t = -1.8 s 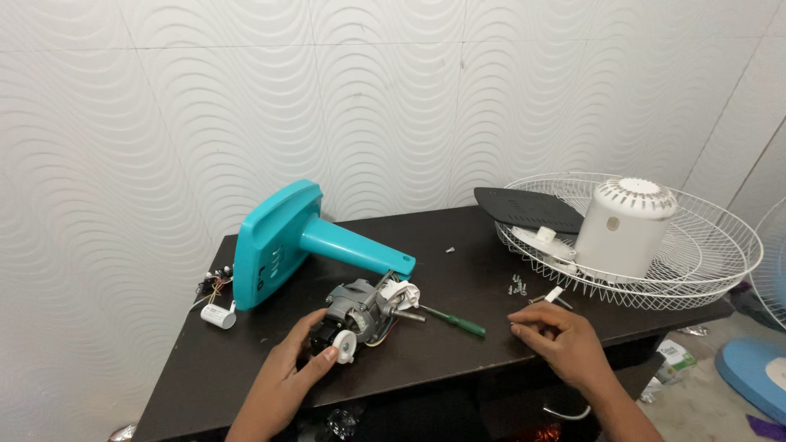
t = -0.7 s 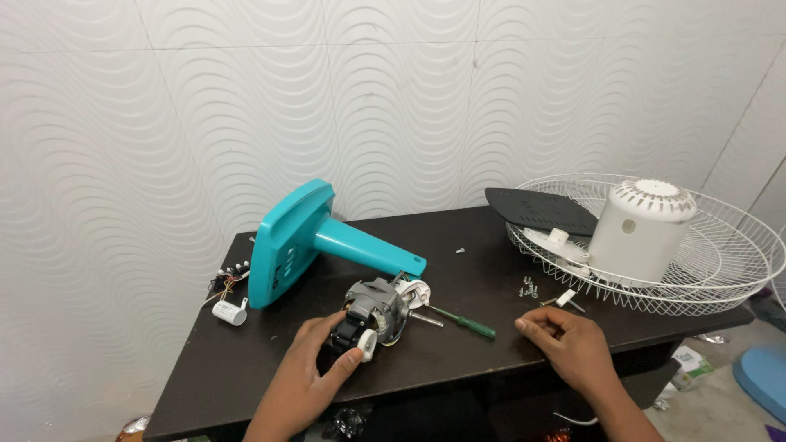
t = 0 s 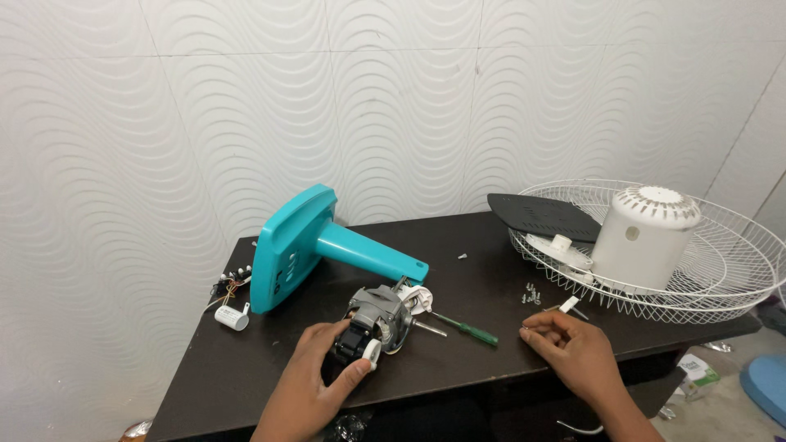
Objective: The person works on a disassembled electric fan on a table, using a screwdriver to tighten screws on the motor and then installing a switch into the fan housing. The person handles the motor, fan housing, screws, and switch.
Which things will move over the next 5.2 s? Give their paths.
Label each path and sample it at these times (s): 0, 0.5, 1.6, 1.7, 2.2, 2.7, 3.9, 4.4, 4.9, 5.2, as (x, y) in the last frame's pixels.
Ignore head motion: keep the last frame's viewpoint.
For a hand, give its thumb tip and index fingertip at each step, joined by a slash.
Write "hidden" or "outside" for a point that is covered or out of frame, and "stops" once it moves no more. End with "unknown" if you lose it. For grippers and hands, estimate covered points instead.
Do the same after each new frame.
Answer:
left hand: (367, 359)/(348, 319) (367, 356)/(349, 320) (328, 419)/(304, 374) outside/(317, 423) outside outside unknown
right hand: (522, 333)/(527, 327) (526, 331)/(528, 329) (522, 300)/(531, 296) (522, 305)/(533, 299) (523, 298)/(530, 296) (506, 350)/(507, 341) unknown

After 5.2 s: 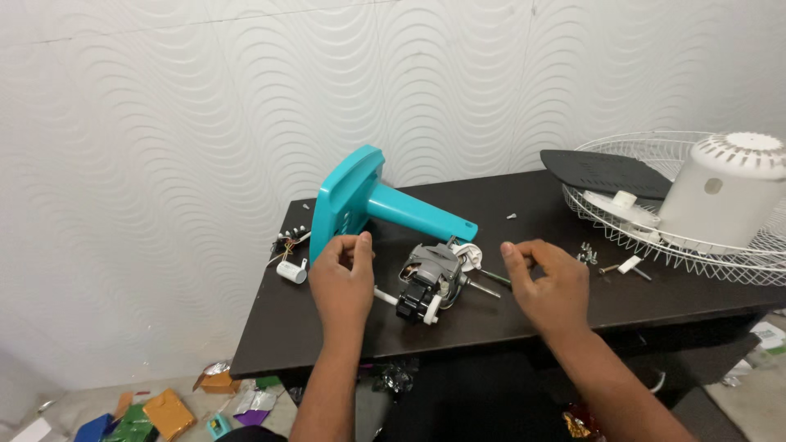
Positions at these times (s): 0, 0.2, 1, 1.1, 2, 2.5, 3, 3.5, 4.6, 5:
left hand: (364, 239)/(364, 251) (364, 233)/(370, 250) (416, 268)/(394, 259) (414, 269)/(394, 257) (400, 274)/(401, 267) (380, 277)/(379, 291) (370, 277)/(369, 284) (400, 283)/(393, 285) (401, 286)/(399, 292) (397, 287)/(398, 293)
right hand: (507, 251)/(513, 261) (491, 235)/(501, 245) (493, 250)/(498, 257) (494, 250)/(500, 257) (497, 259)/(501, 263) (476, 295)/(484, 290) (472, 288)/(471, 282) (486, 284)/(481, 275) (476, 268)/(470, 259) (471, 266)/(467, 259)

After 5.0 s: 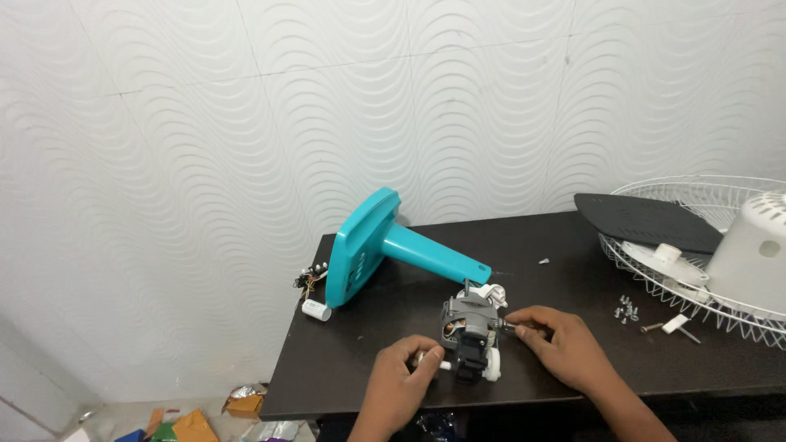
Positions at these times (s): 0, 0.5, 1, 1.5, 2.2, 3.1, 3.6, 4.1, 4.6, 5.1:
left hand: (439, 351)/(440, 355) (439, 356)/(438, 359) (436, 356)/(429, 334) (436, 360)/(434, 348) (431, 339)/(421, 331) (432, 313)/(435, 317) (429, 326)/(427, 331) stops
right hand: (514, 329)/(509, 321) (516, 329)/(511, 317) (517, 334)/(511, 318) (517, 333)/(511, 319) (519, 326)/(520, 323) (591, 321)/(591, 324) (672, 334)/(676, 331) (662, 325)/(656, 314) (646, 332)/(649, 323) (654, 334)/(648, 321)

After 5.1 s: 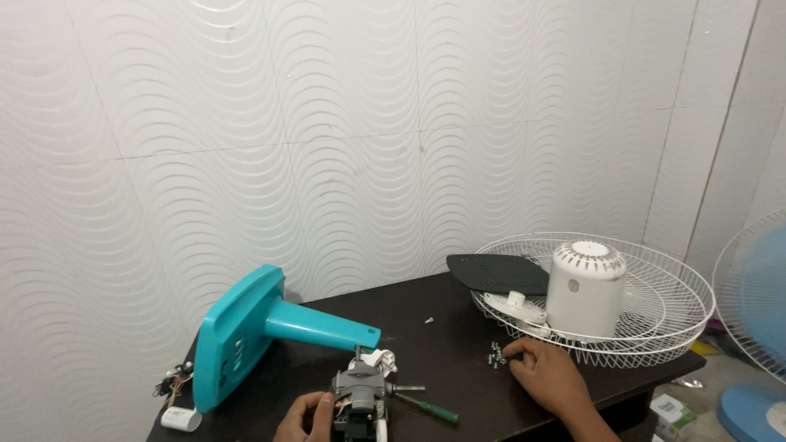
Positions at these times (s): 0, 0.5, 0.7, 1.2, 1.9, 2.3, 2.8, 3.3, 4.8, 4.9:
left hand: (325, 394)/(325, 399) (324, 394)/(325, 398) (324, 394)/(327, 399) (325, 396)/(328, 400) (317, 399)/(317, 402) (315, 402)/(314, 404) (315, 405)/(312, 404) (391, 346)/(391, 334) (474, 350)/(477, 342) (474, 352)/(476, 345)
right hand: (514, 365)/(509, 354) (509, 356)/(509, 350) (509, 351)/(508, 346) (518, 350)/(515, 338) (518, 377)/(525, 367) (544, 375)/(551, 374) (542, 376)/(546, 375) (543, 398)/(546, 398) outside outside

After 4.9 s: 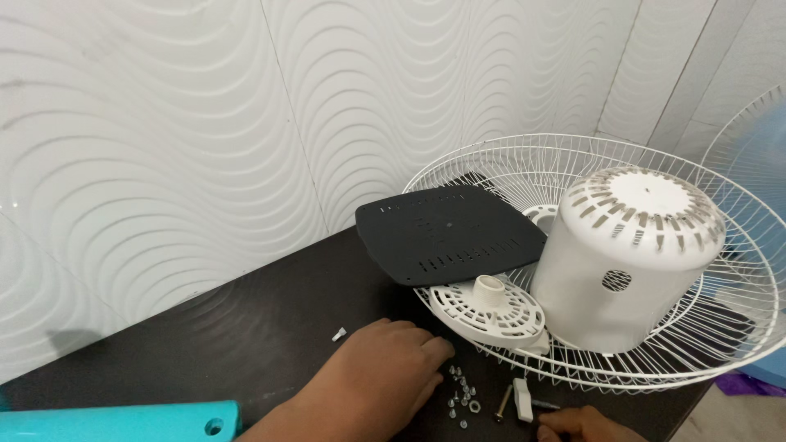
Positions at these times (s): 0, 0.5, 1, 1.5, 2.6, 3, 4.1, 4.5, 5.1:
left hand: (439, 384)/(439, 368) (455, 389)/(449, 383) (469, 412)/(456, 403) (464, 413)/(452, 408) outside outside outside outside outside
right hand: (539, 426)/(543, 425) (535, 420)/(539, 402) (538, 423)/(539, 403) (534, 425)/(534, 401) outside outside outside outside outside

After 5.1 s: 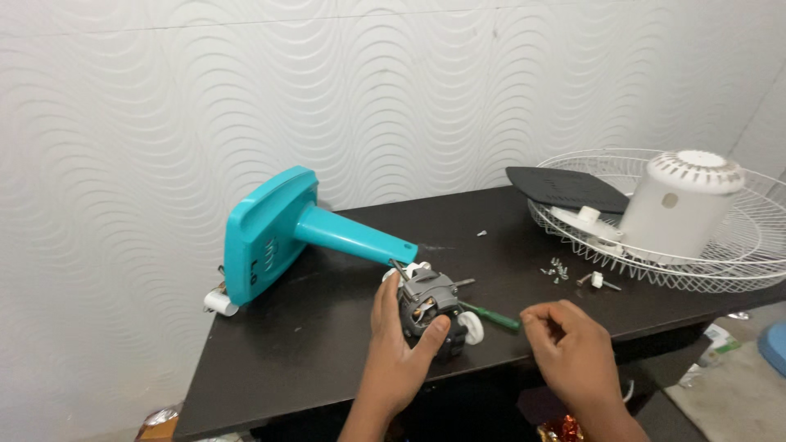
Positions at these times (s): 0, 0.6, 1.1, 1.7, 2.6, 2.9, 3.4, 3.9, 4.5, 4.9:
green-handled screwdriver: (490, 316) (490, 316) (490, 316) (505, 343) (479, 346) (479, 347) (478, 347) (478, 348) (473, 344) (469, 344)
left hand: (445, 321)/(393, 274) (449, 356)/(399, 277) (457, 356)/(406, 275) (466, 353)/(417, 280) stops
right hand: (528, 317)/(527, 318) (614, 315)/(621, 307) (516, 350)/(526, 326) (512, 356)/(517, 344) (486, 368)/(491, 343) (484, 366)/(488, 341) (484, 361)/(485, 340) (483, 362)/(487, 344) (477, 359)/(487, 346) (473, 359)/(486, 329)

